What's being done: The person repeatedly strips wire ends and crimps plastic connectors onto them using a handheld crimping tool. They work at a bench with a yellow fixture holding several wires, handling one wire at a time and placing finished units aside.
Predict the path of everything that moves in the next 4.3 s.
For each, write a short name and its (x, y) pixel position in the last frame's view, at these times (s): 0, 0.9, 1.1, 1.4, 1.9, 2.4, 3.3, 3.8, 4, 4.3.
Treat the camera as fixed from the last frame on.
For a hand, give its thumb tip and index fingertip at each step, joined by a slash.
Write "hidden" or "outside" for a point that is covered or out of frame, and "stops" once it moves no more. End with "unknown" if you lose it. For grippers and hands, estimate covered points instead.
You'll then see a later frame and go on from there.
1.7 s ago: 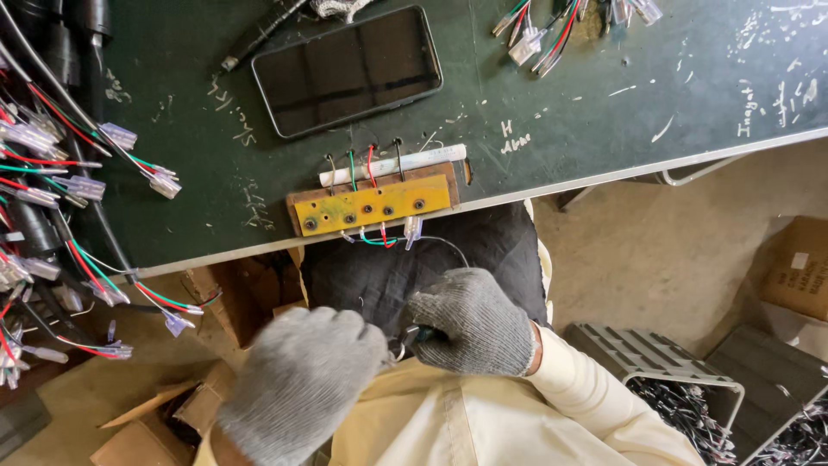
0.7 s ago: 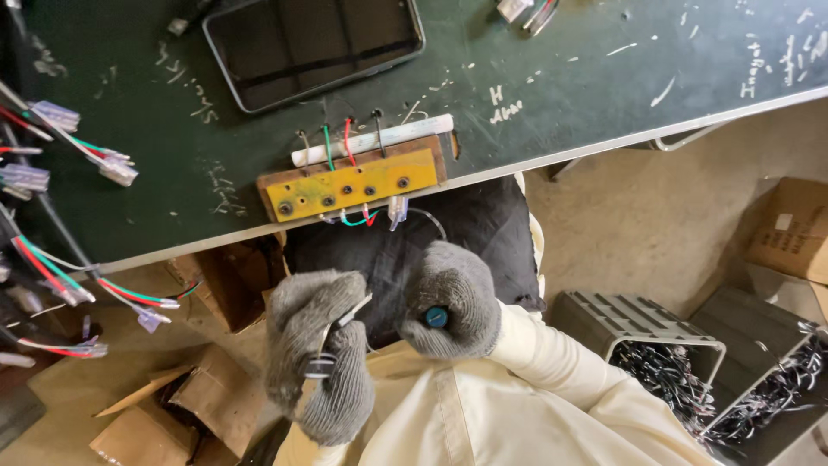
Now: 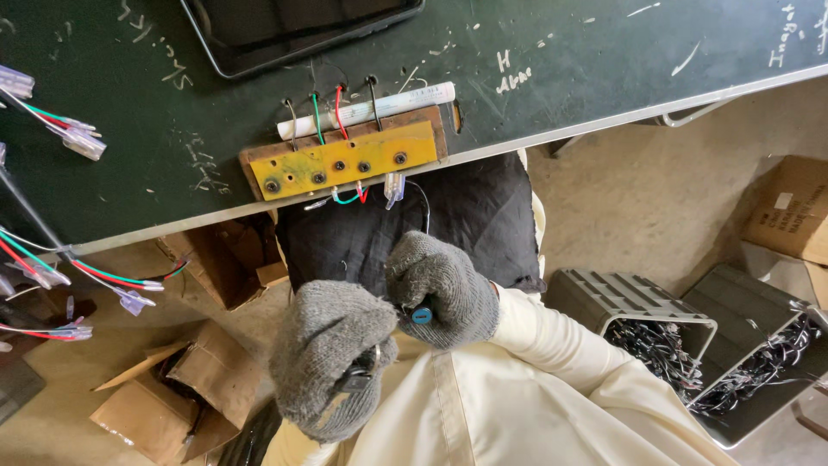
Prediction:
ignition switch with blue cap and wires: (419, 308) (418, 307) (421, 311) (420, 314) (420, 304) (405, 298) (237, 285) hidden hidden hidden
black-headed keys on a ring: (360, 370) (333, 385) (348, 387) (379, 386) (401, 339) (426, 353) hidden hidden hidden hidden
left hand: (395, 323)/(385, 307) (407, 331)/(394, 326) (406, 333)/(394, 322) (417, 336)/(407, 315) (439, 323)/(430, 299) (451, 344)/(449, 306) (282, 311)/(259, 309) (294, 289)/(255, 271) (68, 195)/(56, 200) outside
right hand: (394, 307)/(409, 300) (391, 310)/(406, 301) (395, 316)/(409, 309) (392, 317)/(408, 306) (394, 326)/(403, 283) (410, 346)/(392, 297) (392, 345)/(379, 269) (399, 319)/(383, 271) (403, 321)/(383, 275) (410, 319)/(401, 286)

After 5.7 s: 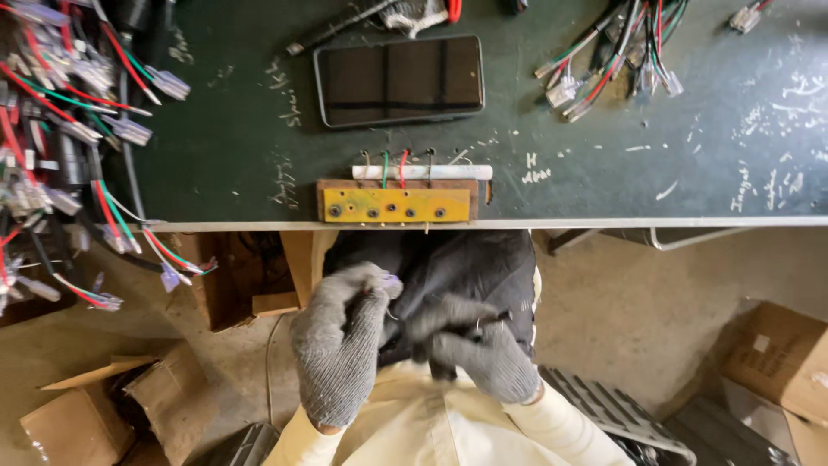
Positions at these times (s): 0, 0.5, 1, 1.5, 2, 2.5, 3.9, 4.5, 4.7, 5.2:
wired ignition switch with keys inserted: (446, 326) (457, 284) (460, 289) (453, 280) (451, 286) (450, 286) (448, 291) (448, 274) (450, 273) (452, 262)
left hand: (380, 290)/(371, 275) (383, 294)/(380, 290) (408, 308)/(397, 298) (406, 291)/(398, 283) (395, 285)/(390, 274) (405, 295)/(401, 283) (402, 294)/(396, 297) (392, 282)/(391, 271) (394, 283)/(392, 273) (395, 268)/(390, 264)
right hand: (433, 345)/(416, 333) (435, 286)/(437, 287) (442, 287)/(435, 285) (449, 277)/(445, 283) (427, 298)/(432, 267) (420, 291)/(421, 283) (415, 298)/(411, 286) (434, 270)/(425, 269) (440, 260)/(426, 261) (431, 246)/(425, 244)

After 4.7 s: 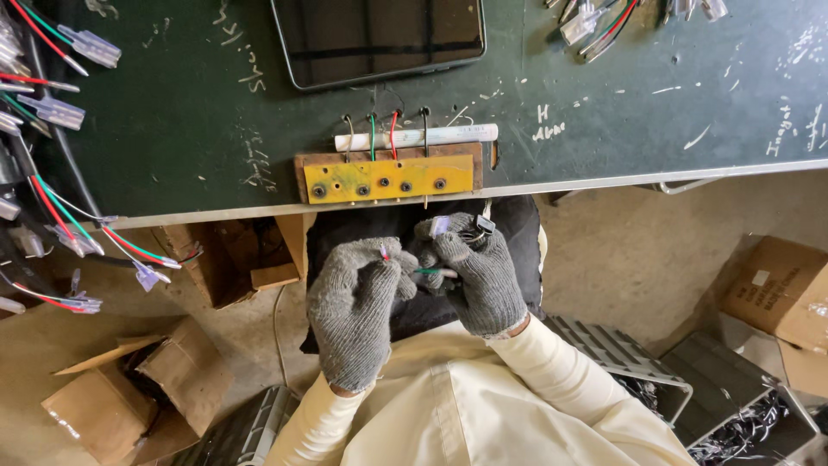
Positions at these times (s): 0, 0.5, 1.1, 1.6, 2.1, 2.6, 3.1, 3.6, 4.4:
left hand: (393, 262)/(390, 252) (393, 245)/(387, 242) (398, 216)/(388, 216) (411, 249)/(407, 233) (391, 243)/(390, 236) (377, 219)/(368, 223) (394, 240)/(379, 223) (358, 233)/(349, 234) (380, 221)/(358, 217)
right hand: (441, 232)/(426, 233) (431, 217)/(423, 215) (429, 220)/(424, 209) (430, 219)/(424, 214) (415, 257)/(418, 235) (421, 256)/(430, 240) (422, 257)/(424, 239) (418, 257)/(416, 236) (420, 270)/(417, 254)

